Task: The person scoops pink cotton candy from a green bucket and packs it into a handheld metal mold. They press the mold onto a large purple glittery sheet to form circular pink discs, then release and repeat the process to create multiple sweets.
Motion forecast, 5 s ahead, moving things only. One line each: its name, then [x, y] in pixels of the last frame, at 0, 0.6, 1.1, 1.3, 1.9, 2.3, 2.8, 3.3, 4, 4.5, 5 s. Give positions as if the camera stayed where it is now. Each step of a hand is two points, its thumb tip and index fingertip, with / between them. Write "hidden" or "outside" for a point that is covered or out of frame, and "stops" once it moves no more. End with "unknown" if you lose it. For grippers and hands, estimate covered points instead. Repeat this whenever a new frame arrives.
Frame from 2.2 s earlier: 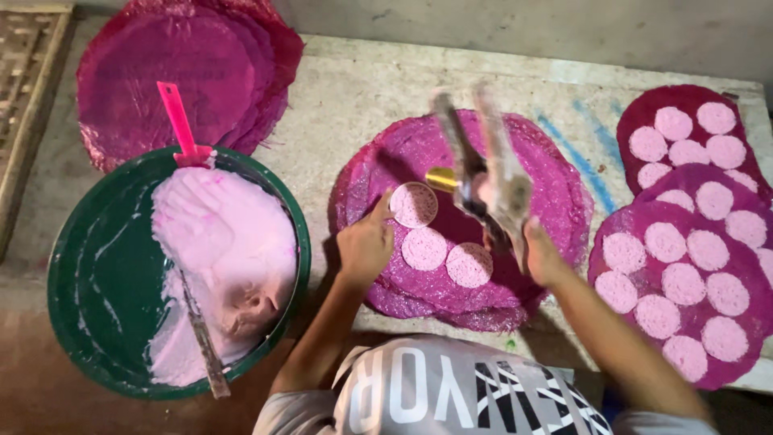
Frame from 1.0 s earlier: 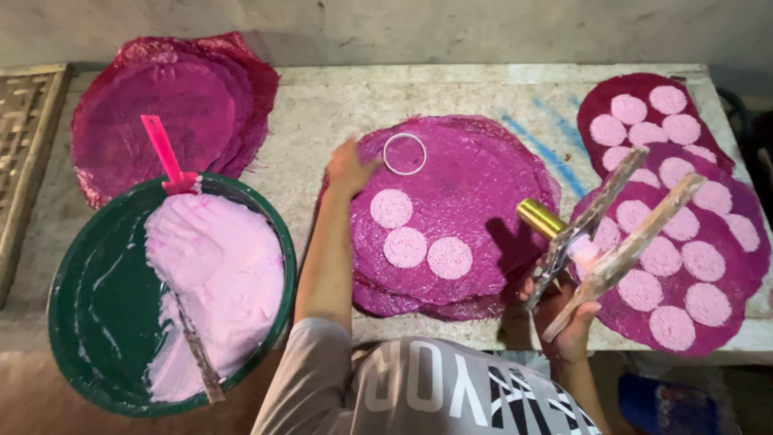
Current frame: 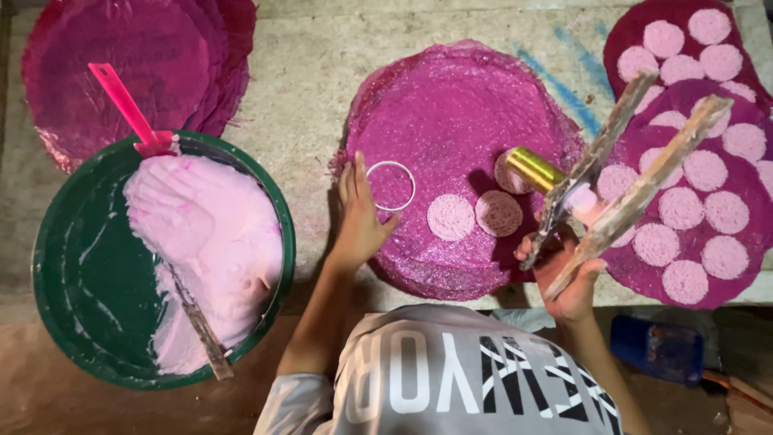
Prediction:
hand press mold with brass nozzle: [582, 202] [551, 200] [430, 161] [409, 163] [411, 148] [417, 160] [412, 149] [502, 165] [601, 185] [472, 380] [433, 397]
white plastic ring: [390, 186] [406, 190] [402, 188] [402, 188] [402, 188] [402, 188] [402, 188] [410, 198] [418, 135] [400, 141] [400, 141]
left hand: [398, 216]/[354, 154] [419, 207]/[381, 142] [305, 108]/[337, 109] [280, 115]/[313, 117] [299, 96]/[323, 105] [314, 109]/[334, 117] [305, 102]/[326, 109] [405, 226]/[399, 159] [431, 172]/[420, 93] [459, 388]/[477, 351] [355, 380]/[365, 354]
right hand: [606, 267]/[543, 219] [578, 249]/[515, 219] [480, 150]/[489, 202] [449, 156]/[473, 204] [448, 149]/[464, 174] [454, 156]/[469, 195] [445, 150]/[465, 176] [546, 219]/[500, 213] [618, 249]/[570, 222] [542, 413]/[526, 318] [568, 433]/[532, 395]

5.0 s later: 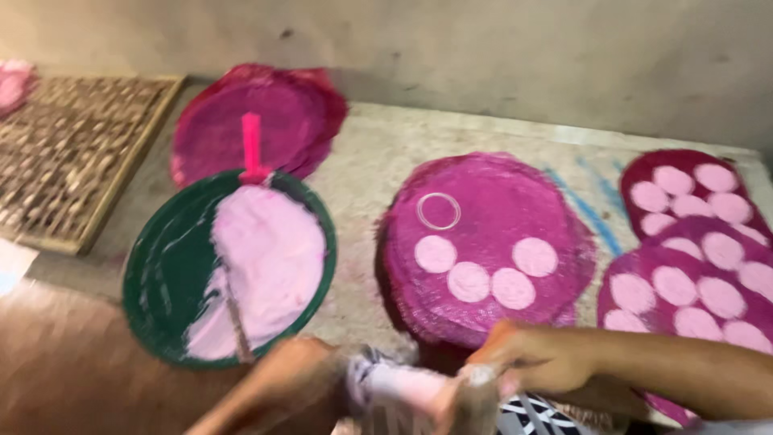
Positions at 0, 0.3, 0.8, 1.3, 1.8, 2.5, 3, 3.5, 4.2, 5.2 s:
hand press mold with brass nozzle: [411, 387] [299, 300] [56, 299] [62, 302] [33, 294] [69, 305] [54, 309] [90, 301] [69, 297] [54, 265]
wooden-handled metal knife: [237, 324] [240, 333] [246, 350] [248, 296] [253, 329] [222, 276] [230, 265] [194, 278] [210, 266] [196, 263]
left hand: [346, 375]/[359, 360] [248, 336]/[280, 317] [102, 317]/[91, 310] [97, 310]/[62, 295] [65, 307]/[17, 283] [100, 310]/[62, 279] [87, 314]/[53, 283] [101, 306]/[90, 275] [87, 304]/[42, 262] [97, 286]/[31, 254]
right hand: [510, 384]/[493, 385] [379, 227]/[375, 233] [200, 343]/[199, 319] [238, 319]/[229, 299] [215, 350]/[200, 337] [177, 299]/[158, 280] [202, 285]/[184, 263] [120, 303]/[103, 284] [173, 296]/[158, 279] [194, 296]/[174, 270]

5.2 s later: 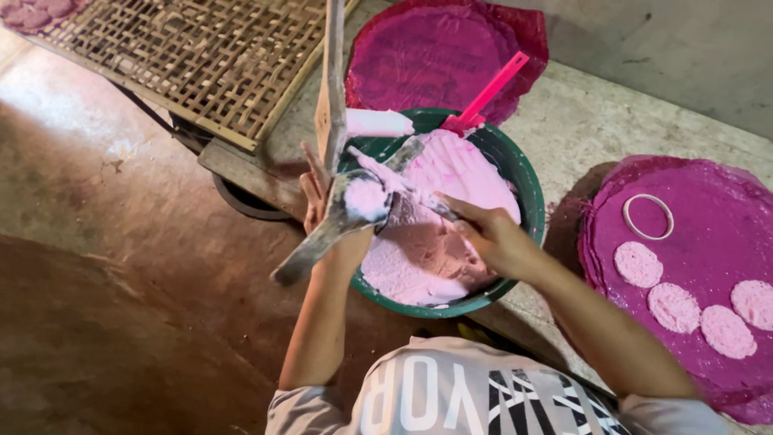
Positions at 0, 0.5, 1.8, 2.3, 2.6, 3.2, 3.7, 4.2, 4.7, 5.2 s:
hand press mold with brass nozzle: [347, 175] [303, 133] [772, 291] outside outside [766, 271] [767, 208] [735, 207] [721, 192] [728, 195]
white plastic ring: [649, 216] [649, 216] [649, 216] [649, 216] [664, 234] [681, 229] stops
round purple glittery mesh sheet: [694, 272] [694, 272] [694, 272] [721, 265] [737, 247] stops
wooden-handled metal knife: [435, 203] [423, 238] [433, 248] stops
left hand: [373, 205]/[334, 160] [334, 173]/[326, 153] [712, 300]/[731, 251] [629, 237]/[606, 203] [655, 264]/[678, 235] [700, 159]/[765, 147] [673, 136]/[691, 118] [642, 143]/[657, 134] [639, 117]/[660, 117] [654, 118]/[675, 116]
right hand: [465, 241]/[444, 209] [462, 266]/[441, 238] outside outside outside outside/[736, 332] outside outside [764, 212]/[741, 256] outside/[762, 255]

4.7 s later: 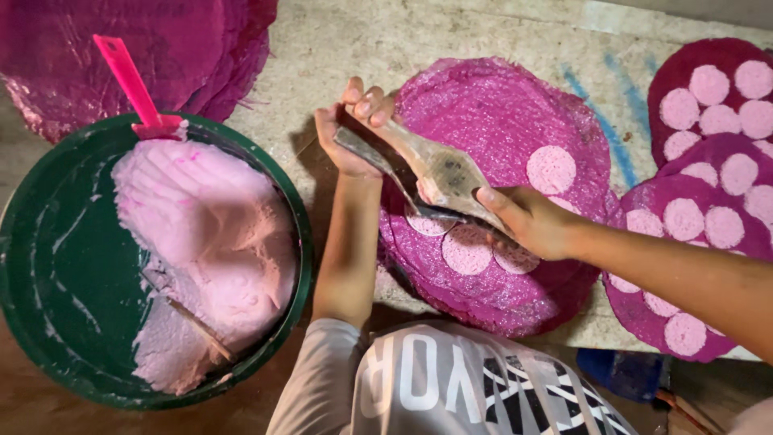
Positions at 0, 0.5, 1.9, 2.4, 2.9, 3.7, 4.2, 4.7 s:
hand press mold with brass nozzle: [438, 181] [450, 178] [566, 213] [454, 152] [449, 148] [438, 134] [444, 139] [624, 222]
white plastic ring: [429, 215] [429, 215] [431, 166] [426, 173] [426, 173] [426, 173] [426, 173] [443, 172]
left hand: [327, 111]/[349, 105] [349, 104]/[371, 95] [435, 164]/[417, 115] [320, 82]/[357, 85] [337, 95]/[358, 104] [329, 74]/[352, 89] [338, 90]/[360, 83] [465, 205]/[432, 143]
right hand: [482, 193]/[482, 234] [502, 181]/[501, 223] [616, 274]/[547, 242] [501, 148]/[516, 201] [488, 146]/[515, 185] [481, 139]/[497, 169] [490, 155]/[485, 172] [650, 271]/[587, 259]

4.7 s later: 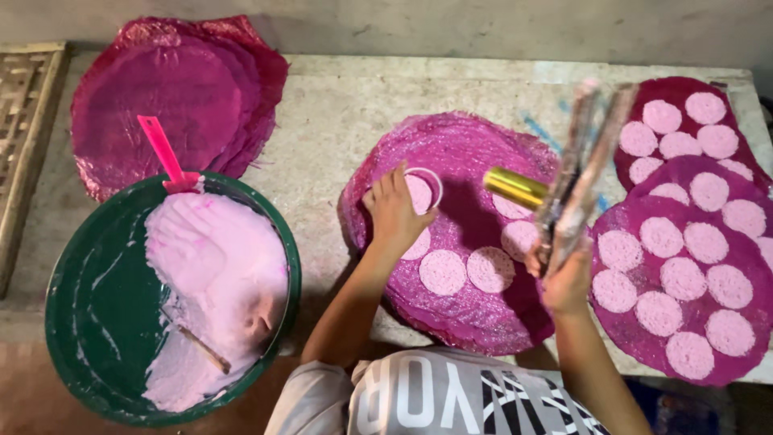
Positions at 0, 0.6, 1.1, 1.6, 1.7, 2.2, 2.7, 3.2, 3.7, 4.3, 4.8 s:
hand press mold with brass nozzle: [564, 205] [613, 239] [432, 396] [224, 407] [151, 382] outside outside outside outside [16, 397] outside
white plastic ring: [419, 191] [450, 218] [454, 235] stops
wooden-handled metal knife: [199, 344] [199, 344] [199, 344] [190, 352] [188, 353] [178, 360] [159, 273] [191, 346] [149, 322] [142, 326] [124, 330]
left hand: [437, 213]/[402, 162] [458, 251]/[453, 209] [434, 425]/[449, 371] [221, 392]/[226, 358] [172, 388]/[176, 361] outside outside outside [10, 406]/outside [55, 396]/[8, 374] [36, 405]/outside
right hand: [591, 242]/[543, 244] [636, 281]/[581, 264] [497, 411]/[468, 333] [321, 434]/[324, 386] [265, 327]/[251, 315] [134, 417]/[122, 374] [132, 310]/[134, 301] [138, 409]/[105, 398] [76, 392]/[38, 383] [68, 408]/[38, 400] [39, 417]/[23, 411]

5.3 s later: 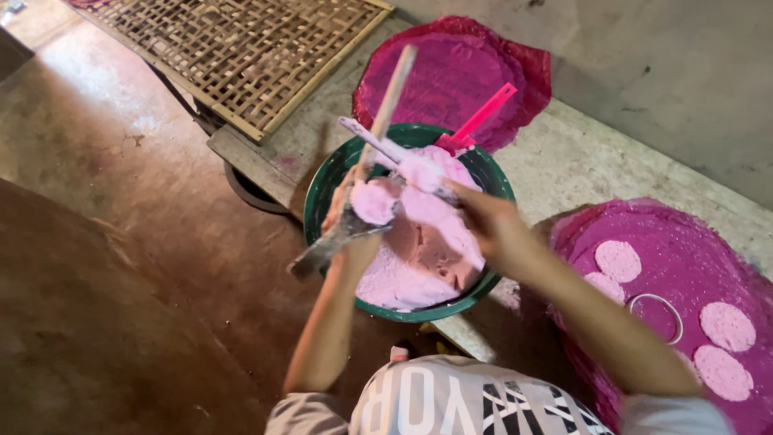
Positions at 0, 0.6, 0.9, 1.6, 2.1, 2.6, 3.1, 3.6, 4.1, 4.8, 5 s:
hand press mold with brass nozzle: [366, 196] [363, 185] [356, 184] [378, 219] [368, 222] [335, 202] [341, 183] [333, 170] [427, 210] [698, 380] [753, 388]
wooden-handled metal knife: [438, 190] [430, 234] [469, 221] [476, 222] [474, 225] [448, 201] [435, 219] [435, 217] [459, 220] [494, 224] [494, 224]
left hand: [379, 202]/[364, 178] [381, 191]/[365, 168] [381, 193]/[340, 153] [393, 233]/[390, 205] [377, 224]/[364, 185] [359, 214]/[330, 176] [368, 200]/[332, 166] [357, 200]/[349, 181] [439, 248]/[444, 229] [676, 401]/[686, 386] [759, 418]/[769, 400]
right hand: [457, 215]/[437, 179] [441, 245]/[430, 221] [482, 231]/[469, 218] [479, 239]/[473, 228] [481, 242]/[475, 236] [461, 229]/[439, 195] [452, 241]/[432, 213] [443, 237]/[430, 214] [491, 218]/[500, 158] outside outside

